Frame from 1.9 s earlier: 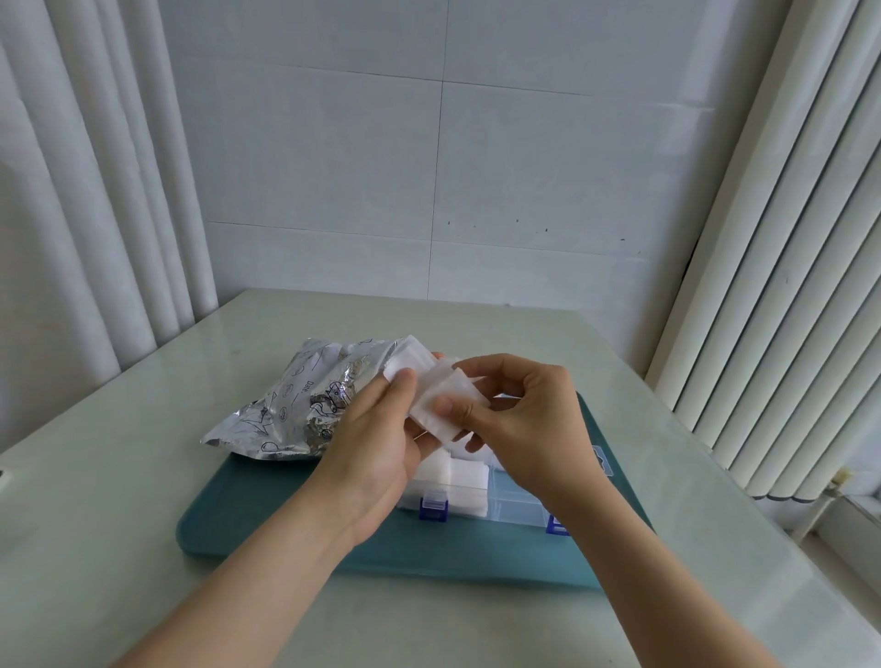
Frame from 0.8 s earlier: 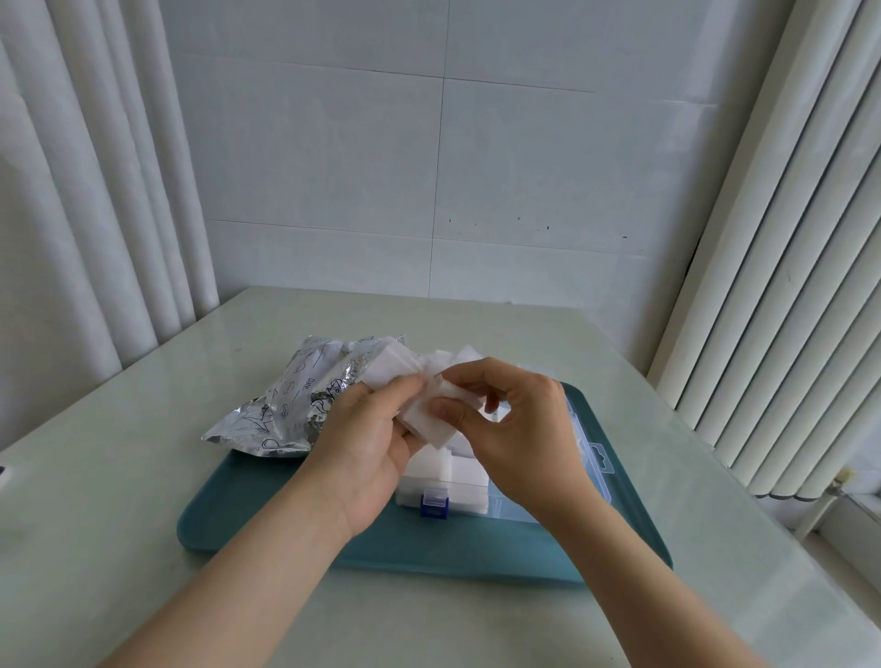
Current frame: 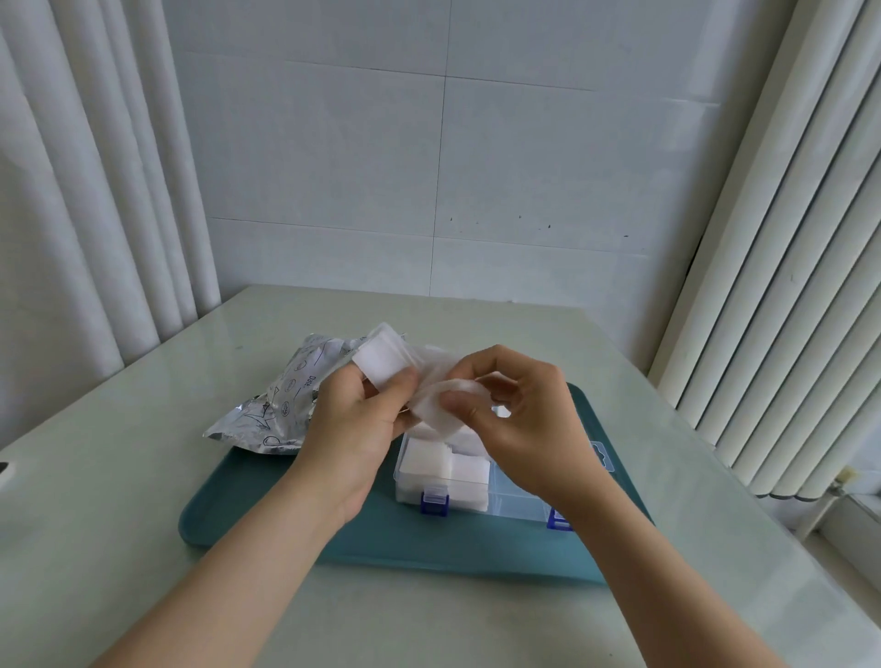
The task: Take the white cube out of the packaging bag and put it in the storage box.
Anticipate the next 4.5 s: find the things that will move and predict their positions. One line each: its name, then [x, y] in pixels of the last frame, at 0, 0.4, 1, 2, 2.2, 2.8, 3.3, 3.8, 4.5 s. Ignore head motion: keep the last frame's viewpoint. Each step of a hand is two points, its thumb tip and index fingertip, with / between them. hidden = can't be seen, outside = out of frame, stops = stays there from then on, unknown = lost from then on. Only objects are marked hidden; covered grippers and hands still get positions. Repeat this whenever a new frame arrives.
stack of white square pads: [418, 379] [428, 380] [435, 370] [466, 365] [466, 374] [442, 391] [437, 395] [445, 400] [421, 369]
left hand: [410, 375]/[423, 366] [406, 375]/[408, 358] [398, 371]/[404, 356] [388, 368]/[408, 368] [393, 379]/[421, 384] [439, 385]/[470, 391] [408, 360]/[449, 375] [430, 382]/[470, 386] [425, 382]/[438, 358]
right hand: [450, 398]/[454, 387] [464, 388]/[477, 369] [499, 356]/[494, 343] [485, 365]/[491, 365] [490, 372]/[493, 336] [448, 383]/[457, 354] [419, 427]/[428, 356] [432, 435]/[450, 387] [453, 379]/[443, 381]

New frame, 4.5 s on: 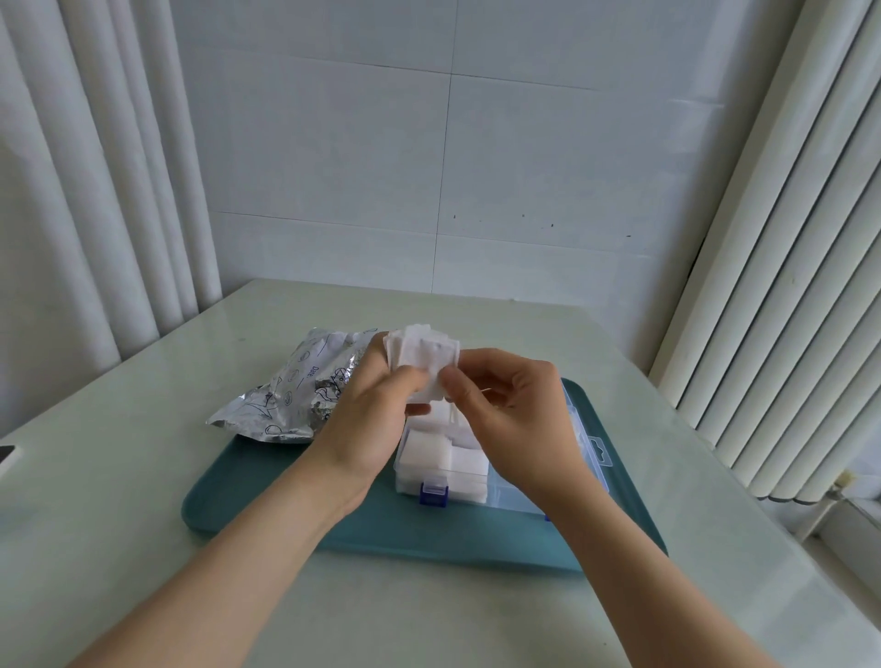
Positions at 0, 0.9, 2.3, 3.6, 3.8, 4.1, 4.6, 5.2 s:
stack of white square pads: [423, 361] [430, 359] [468, 402] [524, 481] [530, 487] [530, 489] [520, 471] [520, 471]
silver foil packaging bag: [307, 388] [307, 388] [307, 388] [307, 388] [307, 388] [307, 388] [307, 388] [289, 372]
left hand: [426, 374]/[439, 350] [424, 370]/[440, 341] [458, 404]/[458, 395] [502, 489]/[515, 486] [504, 488]/[521, 475] [509, 490]/[521, 483] [385, 377]/[354, 325] [324, 358]/[336, 338]
right hand: [454, 372]/[444, 373] [460, 368]/[449, 354] [471, 394]/[472, 380] [532, 453]/[556, 448] [544, 440]/[562, 439] [527, 439]/[559, 440] [530, 420]/[511, 428] [398, 384]/[374, 370]

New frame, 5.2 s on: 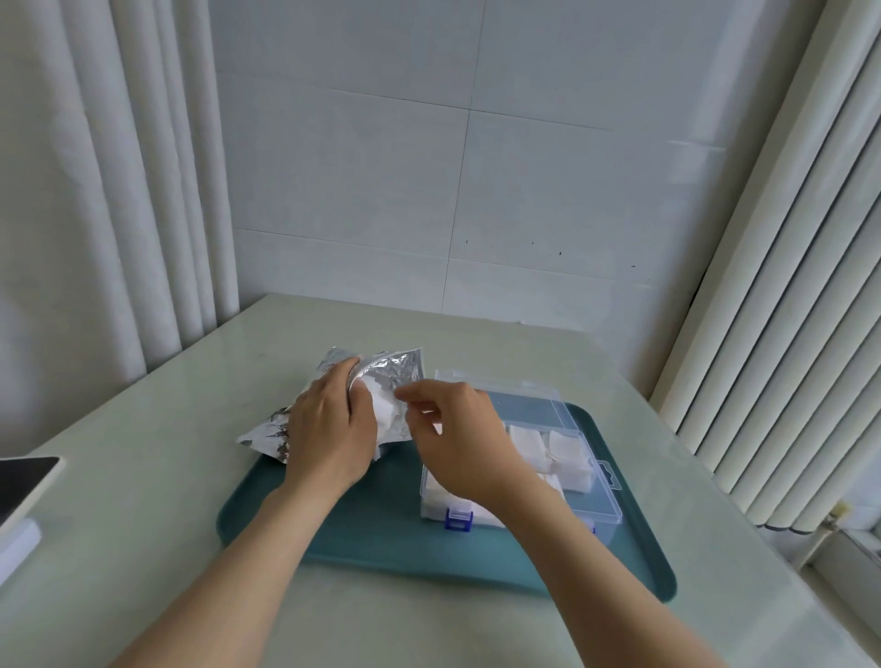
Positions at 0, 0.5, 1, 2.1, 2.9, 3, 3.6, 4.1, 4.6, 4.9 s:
thin stack of white square pads: hidden hidden hidden [394, 403] [471, 383] [476, 386] [461, 402] [456, 390] [465, 396] [474, 394]
silver foil packaging bag: [344, 404] [335, 399] [338, 399] [343, 397] [374, 405] stops
left hand: [351, 381]/[360, 360] [331, 376]/[348, 358] [341, 369]/[360, 368] [369, 378]/[368, 360] [422, 368]/[429, 358] [449, 368]/[445, 358] [453, 391]/[462, 389] [433, 387]/[441, 385] [428, 381]/[471, 402] [455, 402]/[459, 427]
right hand: [421, 409]/[398, 393] [369, 399]/[379, 384] [395, 389]/[378, 380] [392, 401]/[387, 404] [482, 381]/[479, 374] [484, 385]/[483, 377] [487, 406]/[495, 383] [511, 404]/[515, 384] [466, 415]/[479, 409] [460, 414]/[474, 415]

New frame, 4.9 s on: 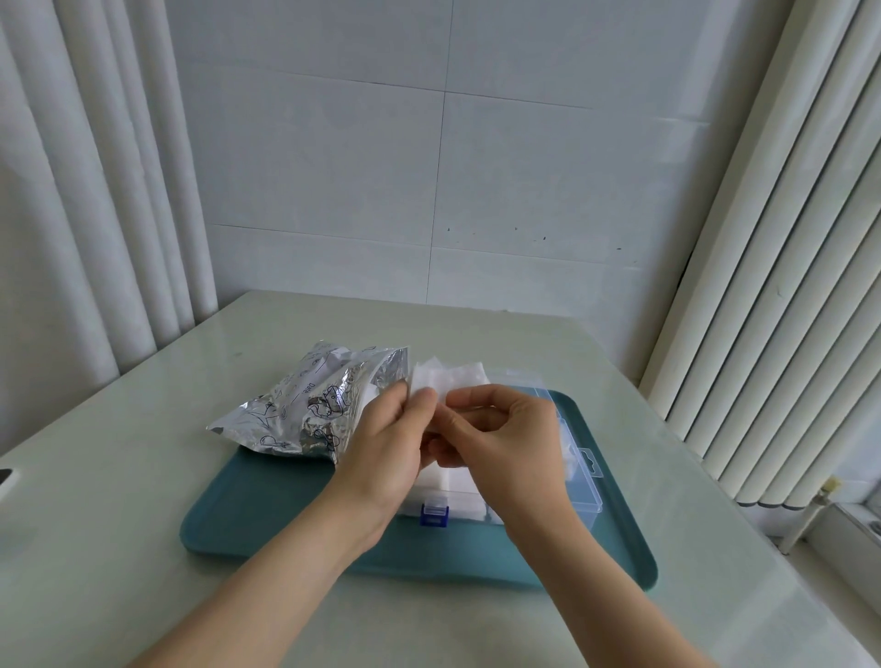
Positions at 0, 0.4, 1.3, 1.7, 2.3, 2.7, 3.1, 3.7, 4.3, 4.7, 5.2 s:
thin stack of white square pads: [446, 386] [455, 418] [446, 417] [450, 421] [456, 387] [448, 407] [464, 406] [447, 390] [448, 399] [440, 397] [434, 393]
left hand: [428, 394]/[432, 420] [445, 404]/[471, 417] [423, 392]/[459, 402] [445, 405]/[473, 402] [415, 380]/[437, 378] [418, 383]/[449, 392] [439, 398]/[460, 399] [414, 383]/[432, 381] [422, 382]/[452, 386] [422, 389]/[436, 386] [411, 385]/[429, 386]
right hand: [430, 407]/[447, 407] [460, 385]/[449, 369] [463, 391]/[467, 387] [458, 394]/[465, 399] [491, 381]/[475, 385] [453, 398]/[468, 371] [459, 385]/[481, 377] [472, 388]/[473, 366] [459, 393]/[458, 361] [474, 396]/[466, 364] [448, 409]/[456, 391]

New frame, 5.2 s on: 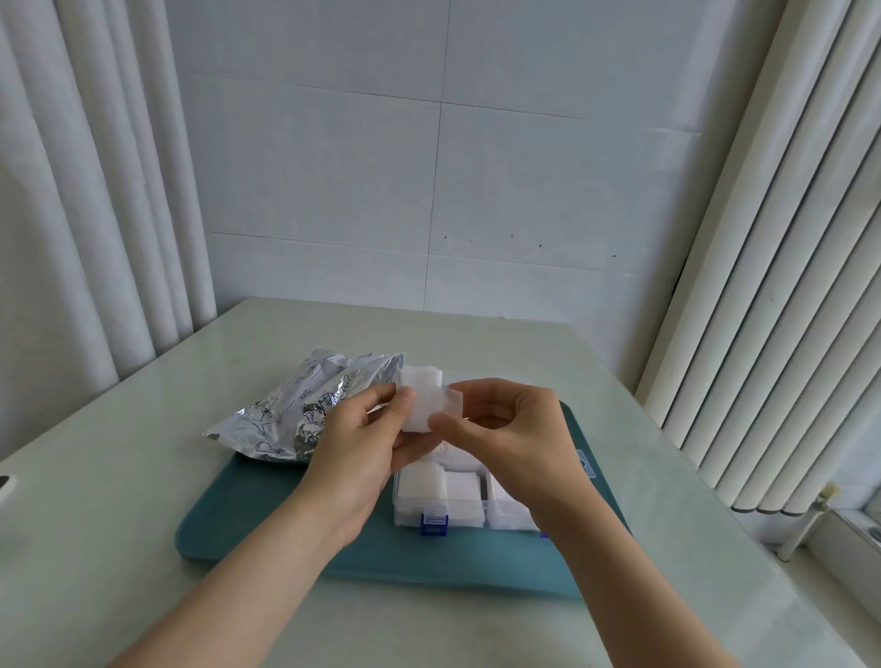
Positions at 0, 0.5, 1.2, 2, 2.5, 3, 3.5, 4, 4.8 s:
thin stack of white square pads: [428, 399] [439, 402] [444, 411] [466, 474] [458, 493] [462, 498] [468, 503] [466, 491] [466, 491]
left hand: [406, 392]/[423, 393] [407, 390]/[426, 389] [424, 394]/[452, 402] [423, 467]/[438, 481] [425, 472]/[442, 485] [421, 472]/[450, 489] [429, 482]/[461, 507] [363, 399]/[379, 377] [316, 382]/[325, 404]
right hand: [442, 416]/[450, 397] [483, 387]/[473, 362] [462, 389]/[452, 376] [477, 440]/[467, 442] [455, 456]/[478, 456] [471, 476]/[466, 475] [510, 480]/[455, 498] [496, 448]/[458, 475] [355, 392]/[370, 403]

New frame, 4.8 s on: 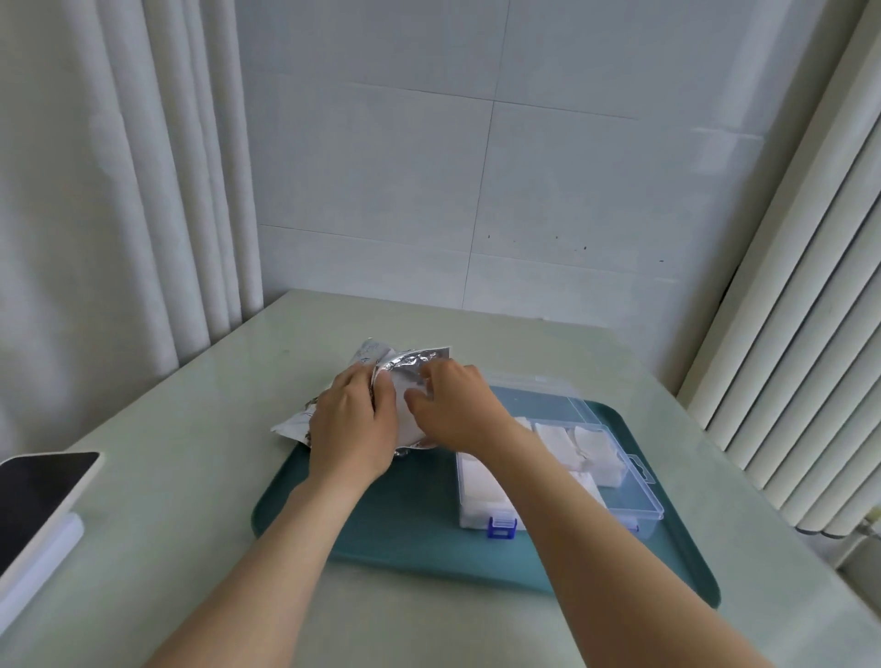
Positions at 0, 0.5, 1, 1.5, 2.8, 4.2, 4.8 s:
few white square pads: hidden [405, 391] [468, 373] [520, 394] [499, 403] [504, 399] [511, 397]
left hand: [376, 378]/[383, 399] [372, 368]/[377, 390] [408, 364]/[399, 352] [499, 346]/[535, 381] [500, 384]/[525, 388] [496, 390]/[512, 384] [498, 383]/[507, 367]
right hand: [413, 389]/[426, 400] [407, 395]/[432, 401] [482, 368]/[470, 355] [528, 390]/[535, 369] [545, 382]/[538, 369] [527, 391]/[514, 386] [527, 397]/[516, 373]

